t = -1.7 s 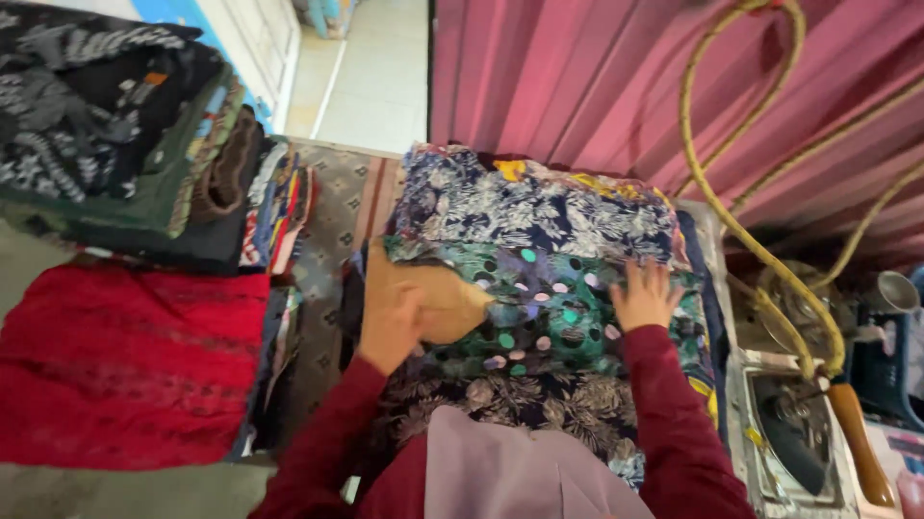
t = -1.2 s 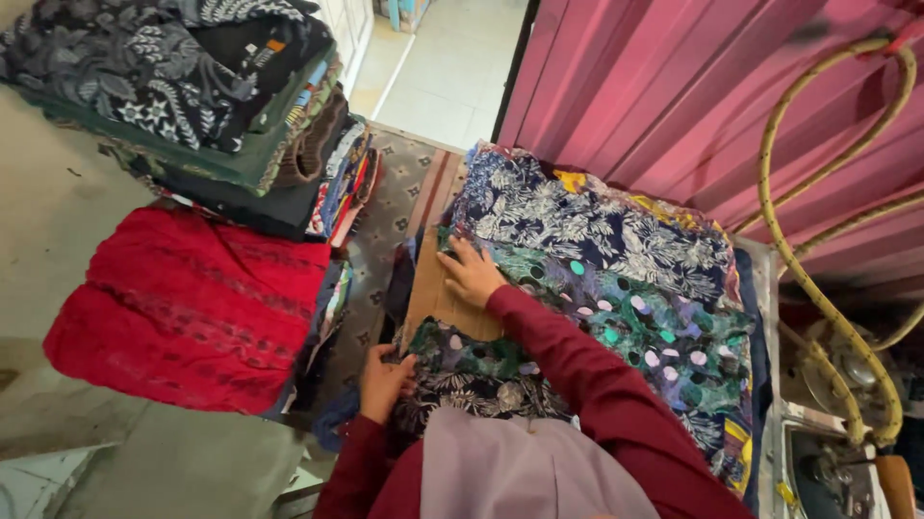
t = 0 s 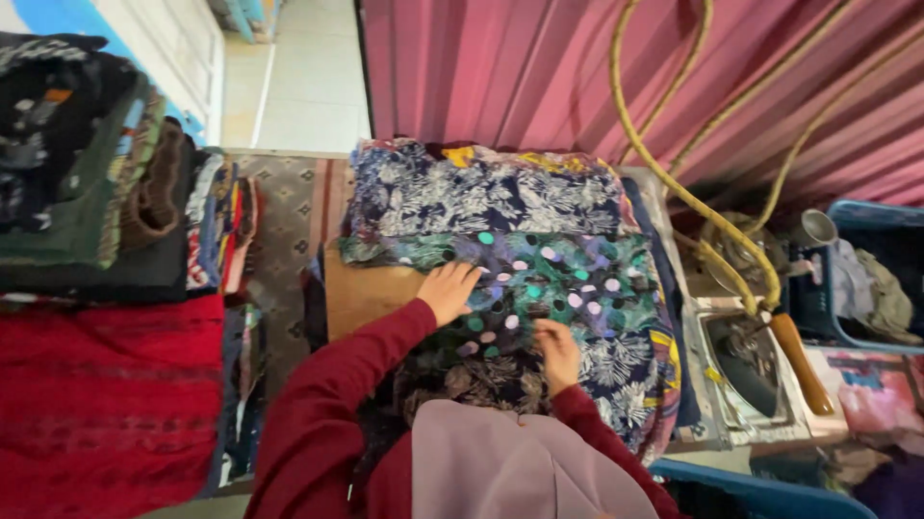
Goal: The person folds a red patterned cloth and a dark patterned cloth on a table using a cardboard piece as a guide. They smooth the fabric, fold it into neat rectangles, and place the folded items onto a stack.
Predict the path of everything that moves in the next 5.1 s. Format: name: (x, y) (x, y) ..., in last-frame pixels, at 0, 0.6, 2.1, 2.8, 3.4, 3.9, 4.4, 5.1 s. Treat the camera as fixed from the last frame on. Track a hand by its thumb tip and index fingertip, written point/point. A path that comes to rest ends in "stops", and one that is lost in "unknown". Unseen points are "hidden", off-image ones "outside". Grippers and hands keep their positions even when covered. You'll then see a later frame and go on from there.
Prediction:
dark green polka-dot cloth: (513, 296) (523, 305) (400, 309) (405, 309) (412, 300) (423, 308) (427, 307) (429, 313)
printed cardboard sheet: (378, 303) (378, 303) hidden hidden (344, 236) (470, 247) hidden hidden
left hand: (471, 314)/(479, 271) (607, 269)/(601, 263) (410, 408)/(413, 391) (396, 389)/(408, 376) (354, 340)/(322, 342) (363, 260)/(342, 233) (376, 257)/(365, 248) (375, 248)/(363, 244)
right hand: (541, 333)/(539, 322) (637, 331)/(640, 313) (437, 325)/(433, 291) (420, 236)/(425, 229) (451, 257)/(432, 238) (482, 335)/(481, 313) (478, 246)/(482, 239) (477, 242)/(480, 244)

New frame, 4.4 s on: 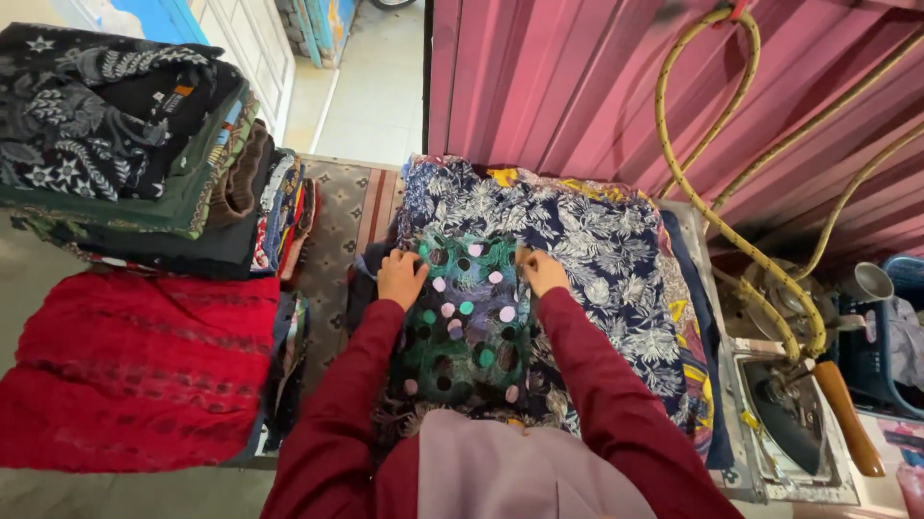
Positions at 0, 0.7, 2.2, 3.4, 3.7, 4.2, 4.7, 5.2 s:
dark green polka-dot cloth: (466, 320) (467, 327) (469, 333) (470, 339) (477, 343) (482, 345) (474, 343) (469, 340)
left hand: (426, 266)/(416, 256) (425, 258)/(414, 253) (427, 264)/(421, 247) (412, 256)/(417, 242) (510, 278)/(502, 261) (513, 285)/(509, 270) (460, 262)/(445, 251) (434, 253)/(429, 248)
right hand: (523, 268)/(527, 262) (521, 264)/(524, 266) (530, 308)/(531, 295) (565, 285)/(561, 274) (541, 287)/(546, 282) (528, 268)/(523, 270) (519, 278)/(528, 272) (518, 273)/(529, 266)

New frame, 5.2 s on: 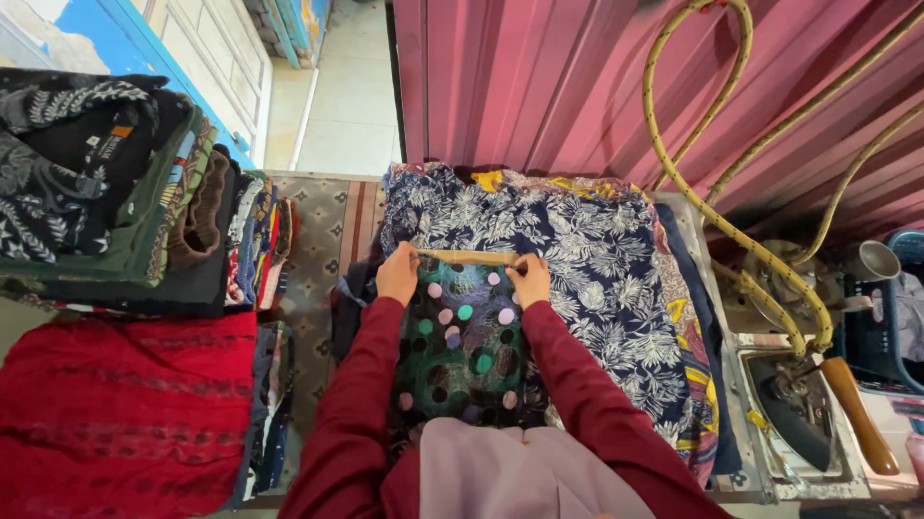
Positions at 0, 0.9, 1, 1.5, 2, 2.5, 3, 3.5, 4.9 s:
dark green polka-dot cloth: (462, 343) (461, 342) (462, 340) (443, 270) (436, 321) (441, 312) (323, 346) (103, 423) (60, 457)
printed cardboard sheet: (465, 258) (453, 266) (450, 271) (343, 345) (349, 397) (355, 383) (136, 440) outside outside
left hand: (418, 258)/(412, 253) (457, 290)/(427, 277) (449, 274)/(414, 269) (361, 278)/(394, 248) (366, 342)/(380, 339) (377, 353)/(378, 343) (216, 386)/(218, 346) outside outside/(2, 407)
right hand: (507, 270)/(518, 262) (506, 269)/(505, 259) (504, 272)/(505, 264) (443, 356)/(435, 352) (430, 337)/(436, 340) (486, 276)/(479, 269) (415, 319)/(402, 289) (201, 403)/(196, 396) (136, 468)/(89, 437)

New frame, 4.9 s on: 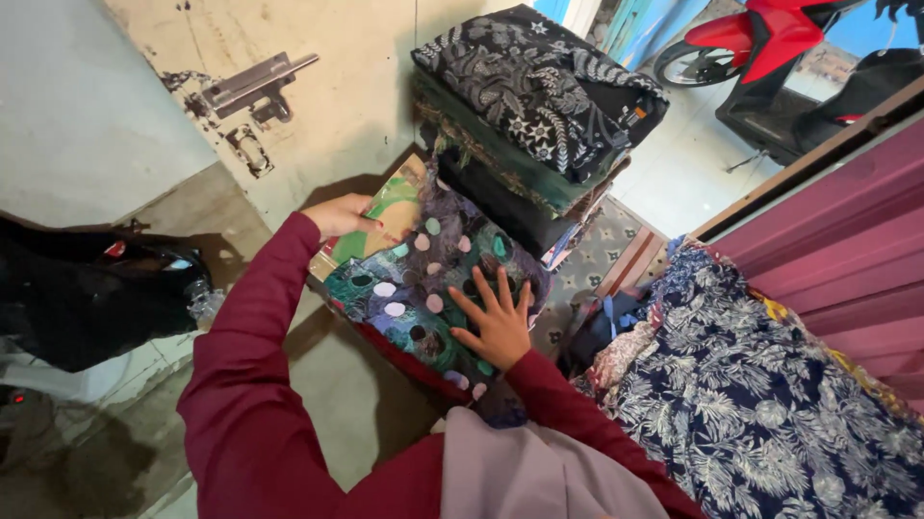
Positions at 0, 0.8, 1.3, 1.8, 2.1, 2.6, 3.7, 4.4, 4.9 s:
printed cardboard sheet: (383, 219) (368, 210) (265, 149) (553, 261) (625, 399) (599, 370) stops
left hand: (380, 230)/(392, 220) (339, 197)/(354, 185) (187, 114)/(192, 78) (497, 237)/(512, 197) (362, 244)/(346, 231) (319, 269)/(315, 263) (439, 162)/(433, 153) (421, 183)/(413, 169) (412, 191)/(404, 185)
right hand: (450, 332)/(450, 289) (454, 327)/(454, 289) (471, 318)/(475, 275) (742, 222)/(716, 191) (656, 312)/(672, 290) (460, 394)/(450, 382) (550, 274)/(551, 274) (560, 262)/(559, 266) (543, 266)/(540, 264)

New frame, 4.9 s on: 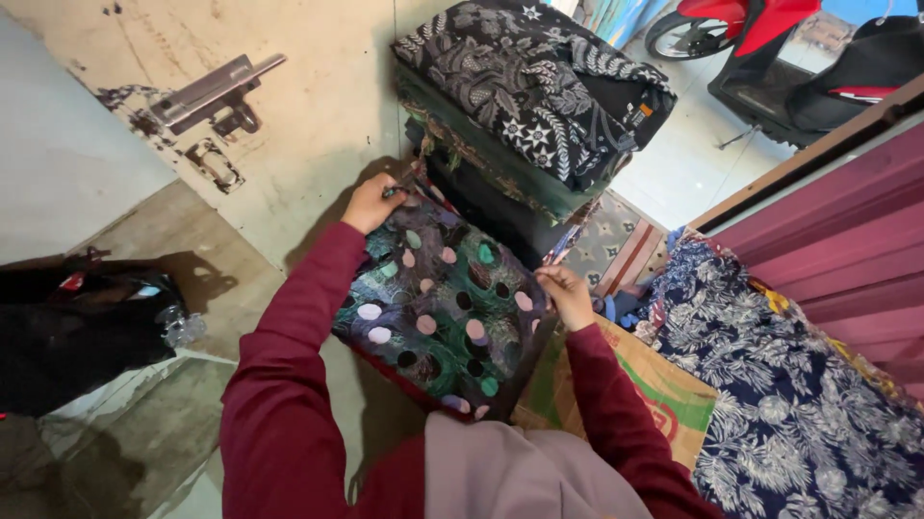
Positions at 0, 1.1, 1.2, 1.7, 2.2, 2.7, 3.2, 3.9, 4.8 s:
dark green polka-dot cloth: (440, 303) (438, 318) (438, 317) (440, 320) (436, 319) (429, 319) (424, 315) (421, 290) (426, 296)
left hand: (401, 196)/(393, 189) (398, 197)/(402, 178) (420, 209)/(426, 192) (389, 197)/(397, 185) (388, 257)/(381, 252) (344, 303)/(335, 296) (342, 291)/(333, 283) (315, 281)/(315, 276) (441, 267)/(430, 230)
right hand: (545, 273)/(540, 271) (416, 202)/(413, 195) (424, 199)/(424, 196) (414, 199)/(420, 198) (411, 217)/(415, 210) (414, 205)/(421, 199) (416, 200)/(423, 200) (472, 392)/(437, 335) (503, 284)/(498, 258)

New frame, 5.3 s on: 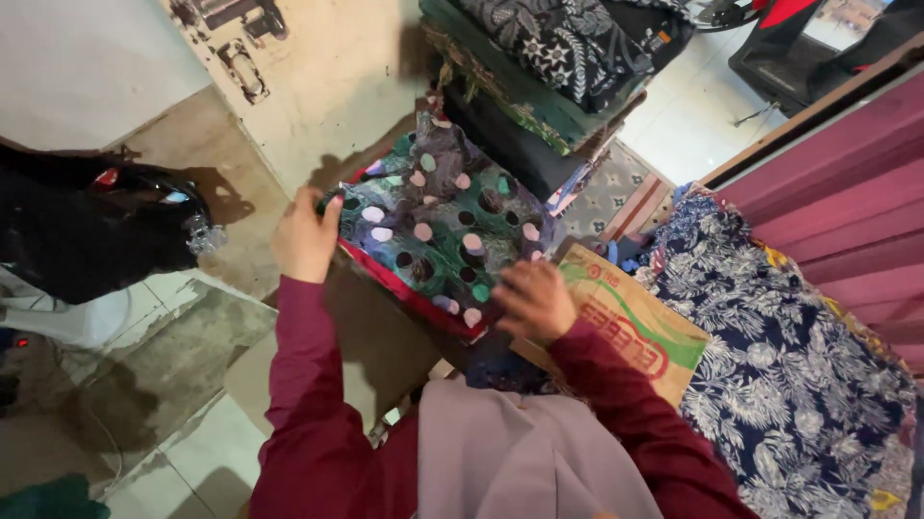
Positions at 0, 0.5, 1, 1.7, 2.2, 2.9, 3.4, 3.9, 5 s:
printed cardboard sheet: (614, 332) (614, 332) (600, 345) (704, 383) (698, 390) (701, 378) (681, 364) (681, 364) (671, 335)
left hand: (336, 200)/(316, 196) (321, 222)/(302, 216) (586, 417)/(595, 401) (586, 345)/(592, 337) (584, 326)/(575, 313) (567, 326)/(567, 314) (592, 332)/(587, 321) (580, 319)/(573, 311) (579, 320)/(576, 311)
right hand: (500, 318)/(497, 289) (524, 318)/(519, 295) (645, 304)/(660, 304) (737, 320)/(746, 310) (672, 249)/(678, 242) (701, 305)/(714, 309) (649, 259)/(667, 241) (643, 230)/(649, 214) (680, 258)/(688, 267)

